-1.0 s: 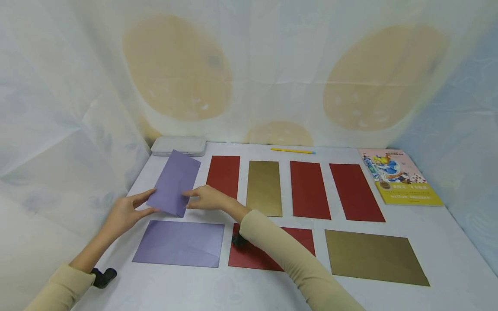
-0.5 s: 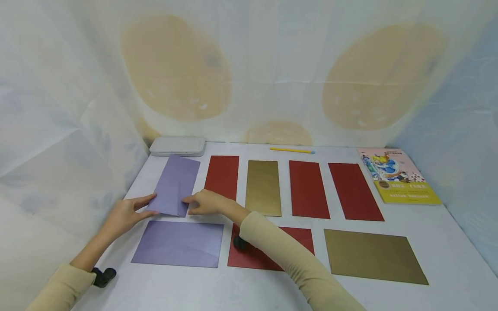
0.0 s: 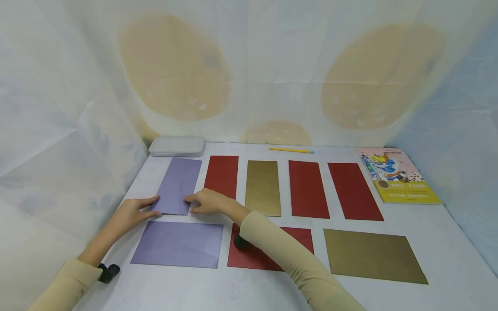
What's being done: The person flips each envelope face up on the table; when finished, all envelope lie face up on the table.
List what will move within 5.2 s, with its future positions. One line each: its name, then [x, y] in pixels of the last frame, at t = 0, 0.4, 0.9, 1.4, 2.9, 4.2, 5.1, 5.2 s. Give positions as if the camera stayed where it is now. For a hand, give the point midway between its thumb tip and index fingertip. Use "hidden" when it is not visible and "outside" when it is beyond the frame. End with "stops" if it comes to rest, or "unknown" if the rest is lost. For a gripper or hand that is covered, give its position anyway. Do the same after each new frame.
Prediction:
red envelope: [220, 180] [220, 180] [220, 180] [220, 180] [221, 181] [224, 177] [231, 176] [231, 176]
left hand: [160, 205] [161, 207] [163, 208] [191, 205] [217, 196] [221, 197] [226, 200] [226, 200]
right hand: [189, 207] [189, 206] [193, 206] [217, 201] [235, 188] [235, 171] [233, 160] [231, 160]

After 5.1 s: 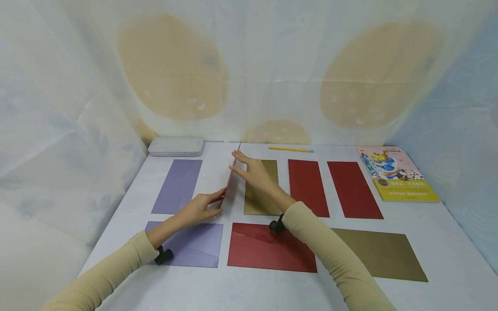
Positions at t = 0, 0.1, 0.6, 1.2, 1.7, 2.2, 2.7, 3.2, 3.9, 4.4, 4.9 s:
red envelope: [230, 175] [230, 175] [225, 178] [221, 177] [215, 178] [215, 183] [217, 186] stops
left hand: [226, 200] [226, 200] [222, 191] [216, 190] [205, 191] [203, 201] [205, 206] [208, 208] [213, 210] [235, 205] [253, 206]
right hand: [232, 160] [231, 159] [225, 158] [225, 163] [225, 188] unknown

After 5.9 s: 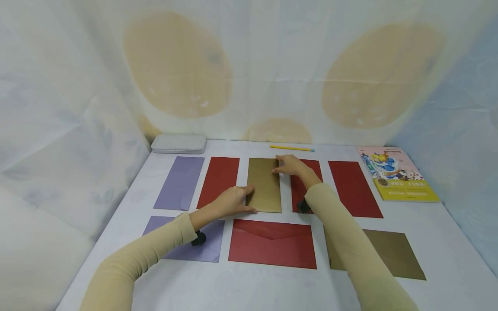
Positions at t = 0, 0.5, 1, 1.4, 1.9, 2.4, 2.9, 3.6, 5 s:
gold envelope: [264, 185] [263, 185] [265, 184] [266, 183] [267, 177] [270, 176] [266, 177] [256, 175] [261, 183]
left hand: [257, 200] [257, 201] [257, 202] [255, 202] [254, 200] [258, 197] [258, 190] [245, 185] [248, 202]
right hand: [275, 163] [277, 163] [281, 161] [283, 159] [283, 152] [283, 149] [278, 148] [273, 168] [272, 186]

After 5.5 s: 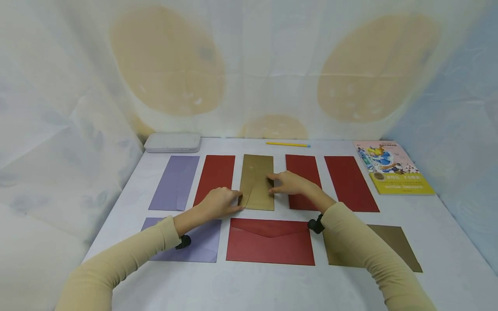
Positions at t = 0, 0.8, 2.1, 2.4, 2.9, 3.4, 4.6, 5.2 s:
left hand: [243, 204] [247, 206] [301, 202] [303, 200] [299, 198] [298, 199] [292, 198] [298, 198]
right hand: [269, 184] [272, 186] [313, 169] [313, 164] [313, 161] [313, 161] [318, 149] [320, 146]

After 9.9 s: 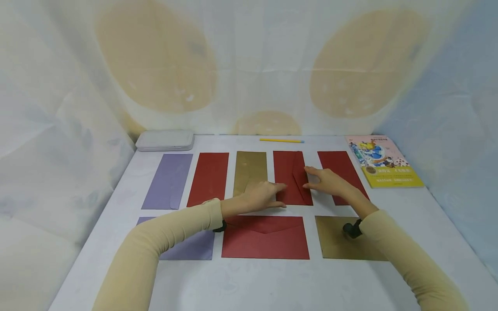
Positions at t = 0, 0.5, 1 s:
left hand: [287, 197] [316, 195] [333, 191]
right hand: [306, 177] [333, 173] [354, 174]

